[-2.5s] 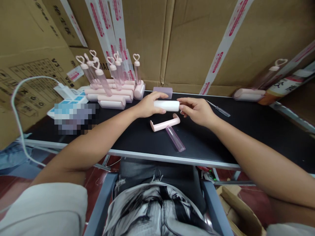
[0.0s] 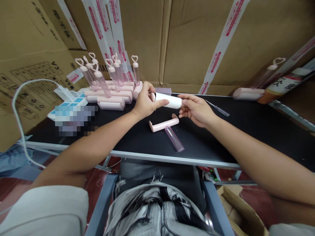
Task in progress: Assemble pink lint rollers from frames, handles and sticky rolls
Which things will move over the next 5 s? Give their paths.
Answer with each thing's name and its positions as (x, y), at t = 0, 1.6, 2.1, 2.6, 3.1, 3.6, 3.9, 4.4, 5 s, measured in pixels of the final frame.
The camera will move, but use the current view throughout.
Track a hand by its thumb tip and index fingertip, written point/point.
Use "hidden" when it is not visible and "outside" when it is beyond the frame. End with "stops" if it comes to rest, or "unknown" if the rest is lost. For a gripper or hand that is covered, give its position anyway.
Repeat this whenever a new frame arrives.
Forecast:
white sticky roll: (168, 101) (193, 91) (197, 100) (196, 96) stops
pink roller frame: (164, 124) (164, 124) (165, 124) (174, 106) (172, 113) (167, 103) (161, 94) (182, 101) (170, 106)
translucent pink handle: (175, 140) (175, 140) (174, 139) (178, 123) (178, 115) (179, 105) (198, 97) (200, 99) (197, 100)
pink heart-shaped handle cap: hidden (182, 111) (182, 111) (182, 111) (182, 111) (182, 111) (182, 111) (190, 111) (185, 111)
round pink end cap: (153, 97) (160, 109) hidden hidden hidden hidden (162, 112) stops
left hand: (170, 104)/(153, 92) (163, 112)/(165, 110) (167, 120)/(162, 121) (173, 115)/(165, 115) (177, 116)/(180, 111) (172, 102)/(174, 103) (165, 92)/(159, 94) (177, 101)/(175, 99) (168, 105)/(165, 105)
right hand: (178, 102)/(178, 98) (197, 90)/(199, 81) (198, 98)/(198, 90) (200, 92)/(198, 88) (177, 122)/(172, 118) (182, 106)/(183, 109) (185, 102)/(198, 101) (190, 107)/(197, 106) (186, 107)/(194, 107)

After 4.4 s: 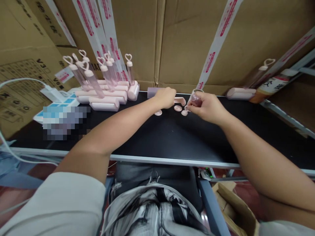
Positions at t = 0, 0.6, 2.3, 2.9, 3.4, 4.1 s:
pink roller frame: (177, 101) (166, 106) (161, 106) (156, 105) (157, 103) (159, 101)
translucent pink handle: (195, 100) (192, 100) (158, 106) (159, 104) (161, 115) (156, 90)
pink heart-shaped handle cap: (186, 111) (181, 111) (168, 112) (166, 107) hidden hidden
left hand: (172, 101)/(171, 99) (163, 105)/(161, 105) unknown
right hand: (185, 108)/(193, 107) (181, 108)/(189, 107) (161, 101)/(162, 97) (162, 112)/(162, 108) (158, 106)/(159, 104) (176, 83)/(178, 81)

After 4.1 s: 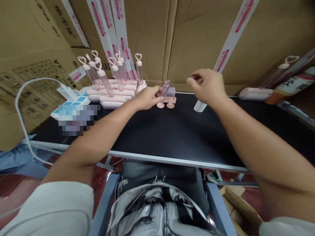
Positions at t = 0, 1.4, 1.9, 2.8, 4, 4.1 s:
translucent pink handle: (165, 89) (160, 83) (182, 90) (163, 93) stops
left hand: (163, 100)/(162, 98) (161, 93)/(158, 93) (162, 105)/(159, 105) (159, 105)/(157, 99) (156, 103)/(156, 97) (156, 103)/(156, 97)
right hand: (186, 82)/(188, 80) (176, 83)/(178, 72) (183, 85)/(185, 83) (166, 90)/(165, 87) (163, 94)/(163, 87) (163, 94)/(162, 87)

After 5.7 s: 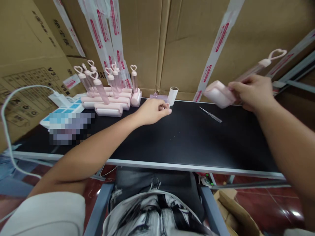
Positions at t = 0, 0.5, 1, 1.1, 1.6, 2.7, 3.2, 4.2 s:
white sticky roll: (217, 97) (216, 85) (219, 88) (214, 89) (179, 97) (155, 109) (163, 131) (168, 118)
pink roller frame: (224, 90) (229, 82) (232, 85) (227, 86) (192, 94) (164, 110) (163, 139) (167, 133)
translucent pink handle: (248, 75) (251, 82) (254, 84) (251, 85) (211, 97) (182, 117) (174, 156) (173, 149)
pink heart-shaped handle cap: (273, 57) (267, 80) (274, 81) (270, 81) (230, 96) (194, 114) (186, 111) (186, 111)
translucent pink roller cover: (218, 96) (200, 85) (190, 103) (189, 103) hidden (189, 103) stops
left hand: (171, 111)/(168, 111) (197, 90)/(191, 83) (188, 104)/(190, 99) (187, 104)/(189, 99) (193, 100)/(186, 88) (171, 111)/(162, 100) (174, 139)/(169, 132) (173, 127)/(170, 120)
right hand: (228, 87)/(234, 88) (230, 78)/(232, 86) (238, 80)/(237, 87) (232, 80)/(232, 88) (219, 87)/(197, 100) (190, 118)/(192, 117) (173, 133)/(175, 124) (176, 127)/(177, 121)

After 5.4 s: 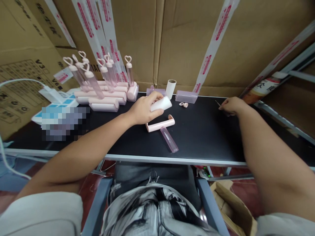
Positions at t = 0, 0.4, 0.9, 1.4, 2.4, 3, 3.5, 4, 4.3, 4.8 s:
white sticky roll: (161, 104) (164, 112) (168, 114) (171, 115) (167, 111) (164, 108) (163, 89) (176, 97) (172, 97) (173, 97)
round pink end cap: hidden hidden hidden hidden (178, 110) (187, 112) stops
left hand: (161, 112)/(162, 100) (165, 118)/(171, 107) (167, 121)/(174, 110) (169, 121)/(175, 109) (169, 120)/(172, 106) (166, 117)/(168, 103) (160, 87)/(156, 68) (176, 103)/(168, 74) (168, 95)/(163, 99) (169, 97)/(164, 99)
right hand: (219, 109)/(222, 110) (185, 109)/(180, 98) (177, 118)/(174, 111) (179, 113)/(174, 109) (178, 117)/(172, 107) (186, 113)/(182, 113) (171, 116)/(168, 108) (172, 115)/(171, 111) (185, 101)/(182, 96) (184, 104)/(180, 100)

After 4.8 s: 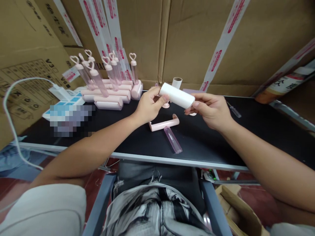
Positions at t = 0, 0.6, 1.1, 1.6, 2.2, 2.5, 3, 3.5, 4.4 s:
white sticky roll: (177, 96) (173, 95) (181, 103) (216, 92) stops
pink roller frame: (164, 124) (164, 124) (164, 124) (165, 124) (169, 122) (177, 103) (174, 117) (180, 114) (175, 105)
translucent pink handle: (173, 140) (173, 140) (173, 140) (173, 140) (173, 140) (186, 122) (187, 118) (190, 119) (216, 89)
round pink end cap: (193, 103) (202, 109) (201, 111) stops
left hand: (173, 95)/(168, 97) (170, 94)/(163, 100) (177, 106)/(173, 107) (170, 116)/(169, 117) (170, 124)/(163, 126) (177, 110)/(170, 111) (180, 120)/(182, 120) (188, 119)/(185, 118) (176, 105)/(174, 105)
right hand: (189, 103)/(186, 98) (200, 111)/(207, 112) (186, 114)/(184, 100) (211, 98)/(219, 92) (215, 88)/(224, 82) (182, 118)/(182, 113) (183, 126)/(181, 124) (191, 120)/(189, 123) (207, 98)/(213, 96)

